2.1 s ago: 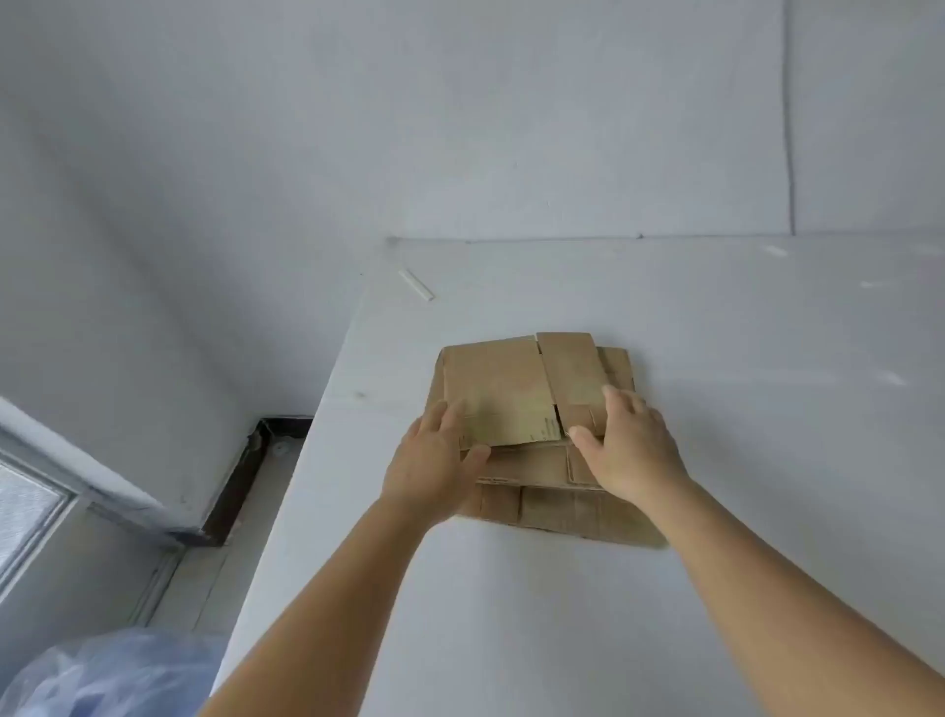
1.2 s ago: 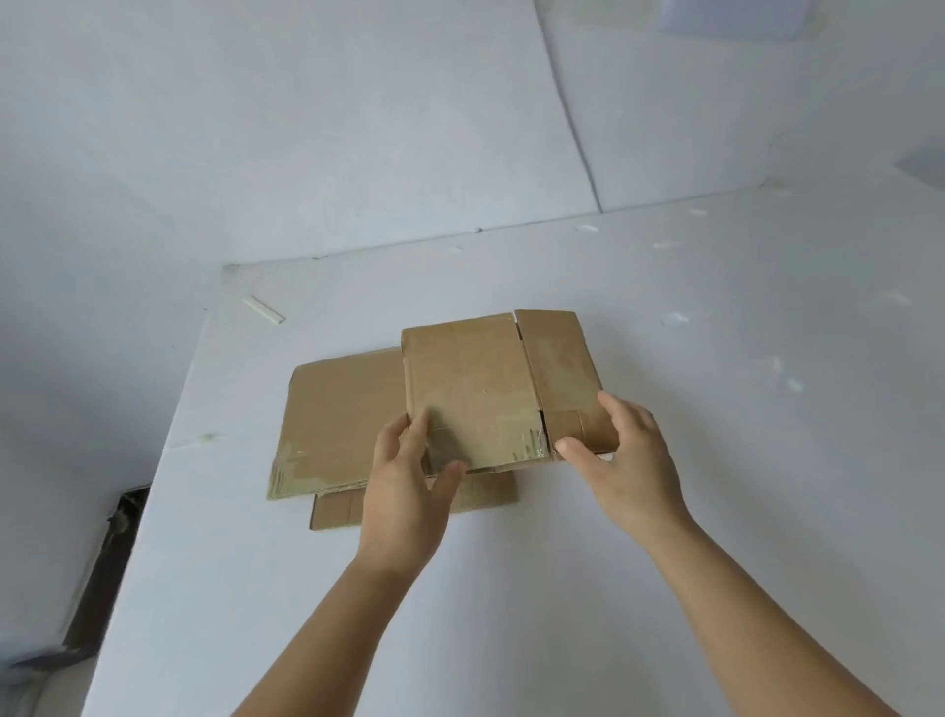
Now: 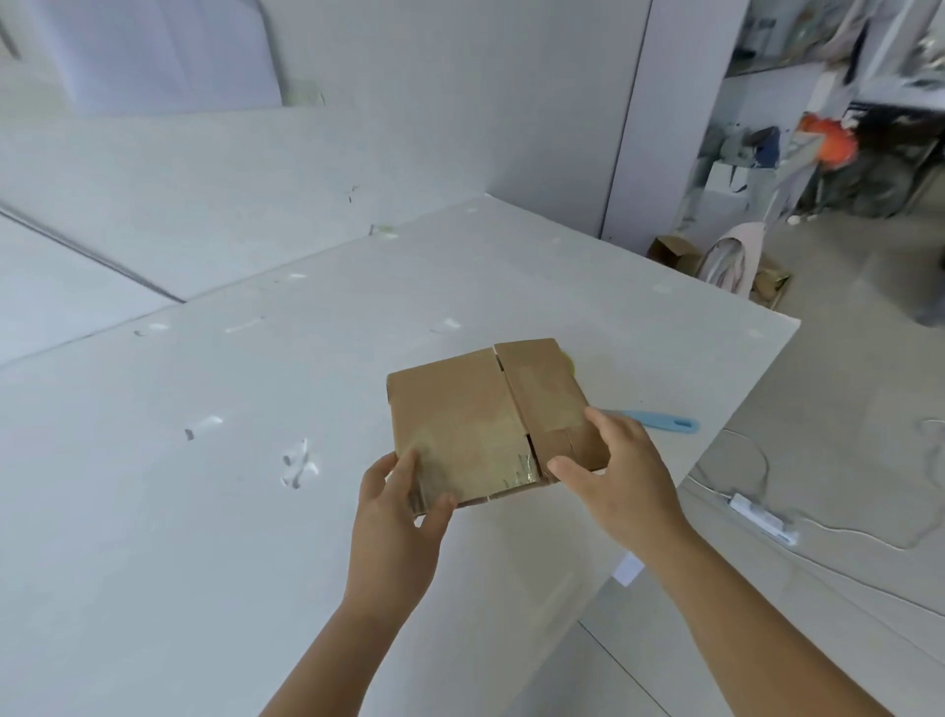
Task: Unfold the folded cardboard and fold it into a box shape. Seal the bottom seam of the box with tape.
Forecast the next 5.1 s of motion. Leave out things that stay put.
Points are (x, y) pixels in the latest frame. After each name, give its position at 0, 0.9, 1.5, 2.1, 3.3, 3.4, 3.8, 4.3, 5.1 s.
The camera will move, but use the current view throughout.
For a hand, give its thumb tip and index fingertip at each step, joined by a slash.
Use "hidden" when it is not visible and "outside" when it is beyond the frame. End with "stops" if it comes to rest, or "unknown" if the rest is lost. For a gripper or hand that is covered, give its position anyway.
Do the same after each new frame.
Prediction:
small brown cardboard box: (493, 421) (546, 336) (582, 358) (578, 374) (563, 375) stops
yellow tape roll: (569, 365) (569, 365) (569, 365) (569, 365) (569, 365) (569, 365) (569, 365) (569, 365) (544, 372)
left hand: (446, 493)/(415, 441) (520, 406)/(469, 390) (506, 432)/(449, 418) (476, 404)/(466, 408) (490, 416)/(493, 395) (485, 416)/(482, 397) (482, 415)/(450, 353) (561, 387)/(508, 354) (536, 387)/(503, 354)
right hand: (554, 454)/(587, 401) (572, 346)/(564, 321) (597, 343)/(558, 347) (597, 354)/(561, 368) (558, 373)/(550, 349) (553, 370)/(541, 340) (544, 369)/(510, 313) (546, 378)/(513, 367) (565, 386)/(543, 390)

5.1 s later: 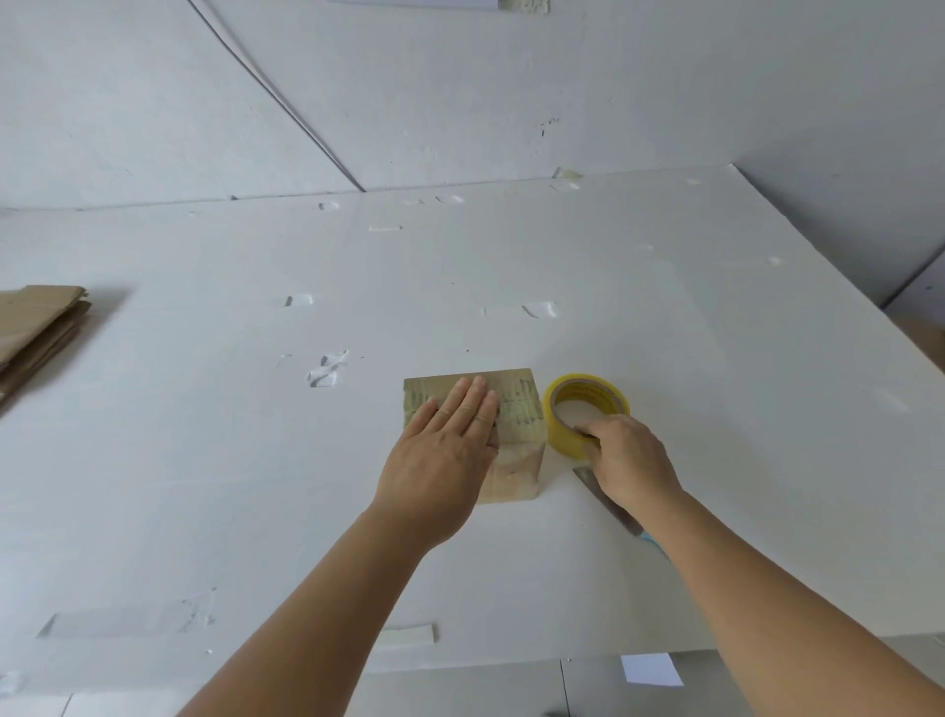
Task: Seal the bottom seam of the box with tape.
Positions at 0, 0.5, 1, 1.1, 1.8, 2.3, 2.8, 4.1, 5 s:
small brown cardboard box: (480, 435) (483, 435) (462, 451) stops
yellow tape roll: (585, 414) (589, 333) (500, 340) (497, 339) (478, 342) (468, 352) (465, 360) (443, 370) (447, 370)
left hand: (495, 428)/(492, 370) (495, 440)/(498, 377) (467, 407)/(446, 363) (466, 400)/(456, 380) (425, 373)/(451, 395) (426, 368)/(403, 391) (417, 379)/(401, 381) (376, 403)/(383, 406) (373, 417)/(378, 419)
right hand: (597, 444)/(572, 432) (603, 349)/(596, 331) (495, 379)/(500, 365) (494, 376)/(499, 364) (458, 394)/(473, 391) (455, 386)/(521, 303) (487, 352)/(504, 311) (464, 370)/(477, 328) (484, 379)/(484, 310)

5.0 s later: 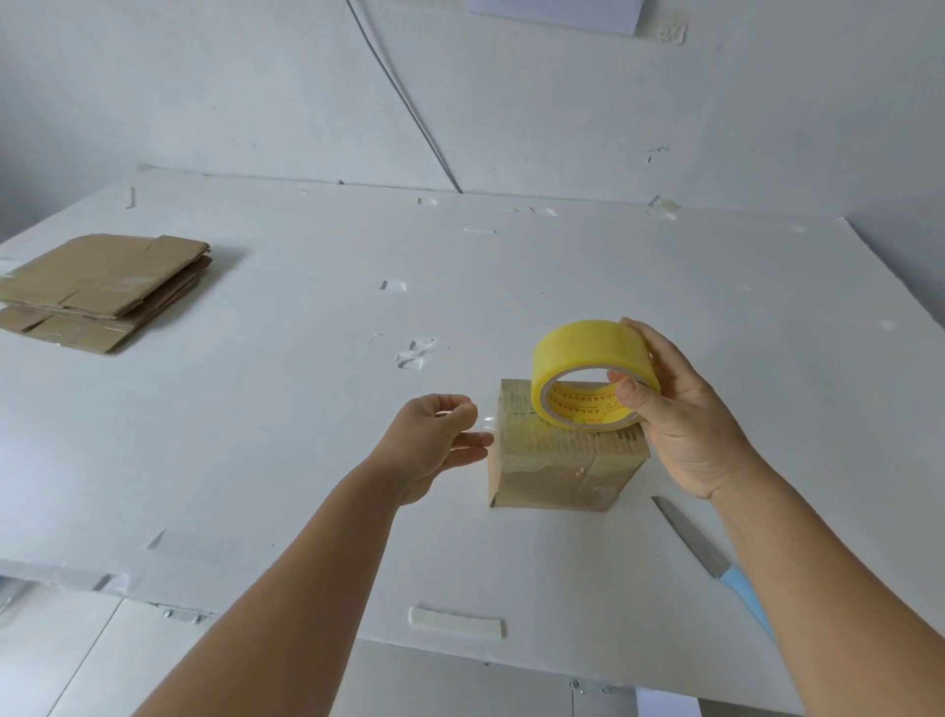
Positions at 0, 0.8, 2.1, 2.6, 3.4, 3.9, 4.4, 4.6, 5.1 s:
small brown cardboard box: (564, 451) (571, 451) (574, 437) (577, 435) (576, 436) (581, 437) (586, 450) (592, 457) (592, 457)
yellow tape roll: (594, 375) (588, 373) (704, 422) (685, 437) (686, 431) (702, 441) (709, 452) (705, 448) (694, 449)
left hand: (475, 408)/(478, 411) (563, 454)/(535, 379) (569, 461)/(544, 341) (584, 455)/(566, 354) (650, 473)/(646, 374) (648, 465)/(643, 380) (665, 419)/(630, 400) (651, 428)/(632, 403) (682, 437)/(687, 433)
right hand: (622, 391)/(615, 324) (609, 388)/(612, 323) (694, 367)/(693, 394) (676, 384)/(682, 412) (685, 376)/(671, 395) (678, 406)/(682, 417) (691, 405)/(716, 440) (690, 403)/(721, 437) (689, 415)/(687, 426)

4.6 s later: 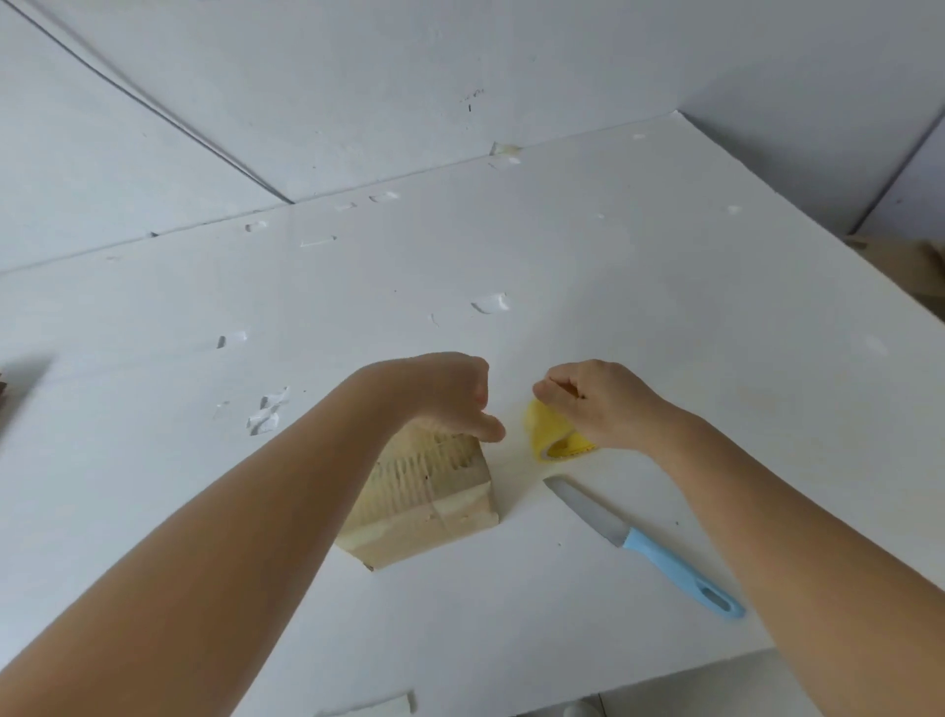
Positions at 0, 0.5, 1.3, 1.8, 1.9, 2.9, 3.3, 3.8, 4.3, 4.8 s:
yellow tape roll: (561, 426) (554, 429) (576, 408) (584, 395) (582, 394) (587, 377) (583, 364) (582, 363) (558, 312) (469, 308)
knife with blue handle: (638, 543) (638, 543) (631, 535) (608, 500) (607, 499) (600, 513) (601, 486) (594, 497) stops
left hand: (500, 427)/(479, 403) (538, 421)/(545, 413) (542, 405)/(542, 406) (542, 403)/(545, 396) (542, 400)/(544, 395) (553, 385)/(552, 379) (549, 379)/(549, 375) (542, 392)/(546, 372) (535, 346)/(534, 341) (444, 345)/(445, 336)
right hand: (537, 381)/(572, 411) (537, 396)/(545, 404) (625, 532)/(617, 513) (600, 502)/(576, 464) (599, 501)/(574, 463) (569, 501)/(545, 478) (593, 500)/(555, 438) (495, 416)/(497, 436) (494, 420)/(488, 449) (472, 428)/(489, 448)

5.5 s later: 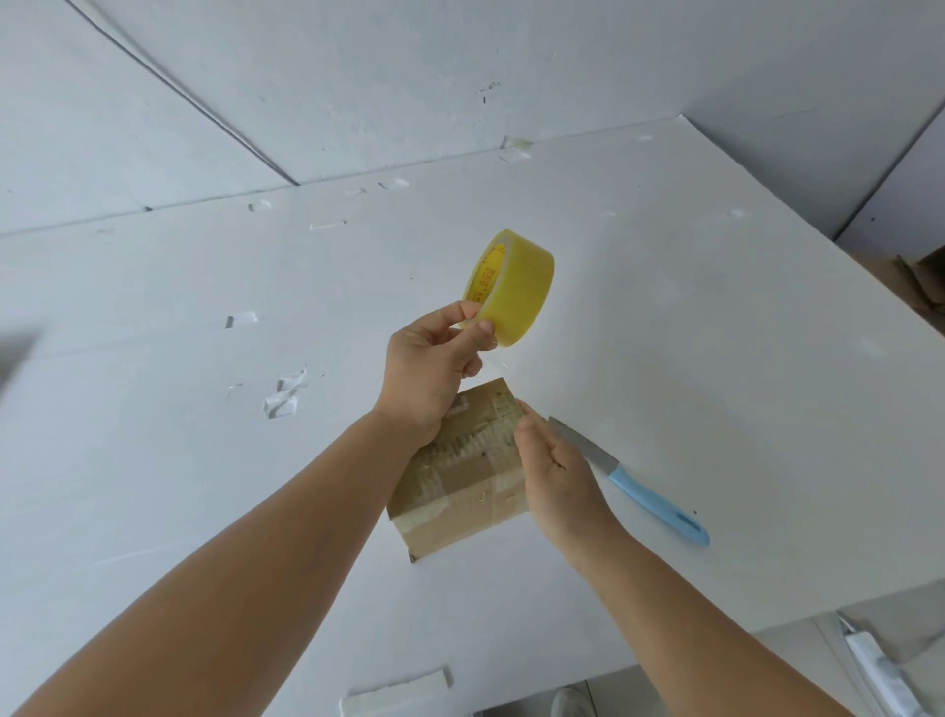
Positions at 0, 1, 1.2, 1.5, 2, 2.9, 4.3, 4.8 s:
small brown cardboard box: (462, 469) (499, 465) stops
yellow tape roll: (509, 287) (486, 278) (519, 290) (524, 304) (536, 292) (571, 327) (582, 406) (585, 409)
left hand: (489, 325)/(487, 316) (463, 335)/(470, 317) (480, 354)/(486, 320) (474, 361)/(473, 360) (472, 365)/(477, 354) (423, 365)/(428, 364) (436, 402)/(434, 407) (441, 408)/(412, 415)
right hand: (524, 414)/(507, 390) (516, 263)/(504, 256) (563, 245)/(521, 248) (563, 271)/(561, 243) (585, 254)/(574, 226) (592, 261)/(585, 264) (569, 363)/(566, 369) (568, 363)/(567, 369)

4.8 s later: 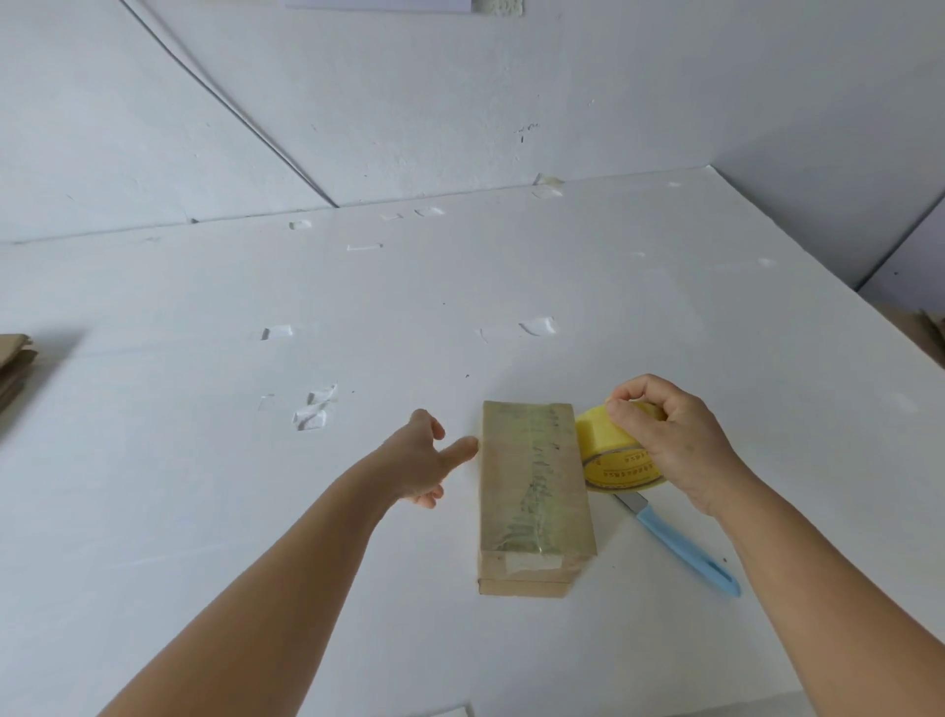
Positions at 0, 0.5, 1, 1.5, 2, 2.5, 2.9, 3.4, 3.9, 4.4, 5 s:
small brown cardboard box: (533, 495) (524, 501) (524, 503) (525, 504) (554, 514) (554, 514) (554, 514) (554, 514) (554, 514) (554, 514) (562, 517)
yellow tape roll: (622, 446) (614, 453) (612, 452) (626, 453) (623, 452) (633, 430) (618, 394) (619, 392) (621, 384) (615, 367) (618, 371)
knife with blue handle: (651, 519) (651, 519) (651, 519) (651, 519) (651, 519) (651, 519) (655, 511) (697, 493) (687, 476) (643, 498) (719, 519)
left hand: (475, 434)/(444, 439) (494, 382)/(528, 417) (516, 395)/(509, 405) (583, 439)/(572, 401) (622, 434)/(622, 427) (605, 433)/(614, 435) (584, 417)/(589, 408) (589, 414)/(588, 400) (596, 408)/(594, 394) (589, 394)/(589, 382) (594, 397)/(591, 385)
right hand: (606, 400)/(605, 406) (601, 405)/(600, 412) (599, 407)/(600, 413) (601, 415)/(604, 420) (619, 405)/(602, 411) (642, 401)/(645, 371) (636, 506)/(652, 479) (687, 482)/(715, 507) (679, 451)/(711, 490) (633, 489)/(638, 503) (562, 411)/(557, 445)

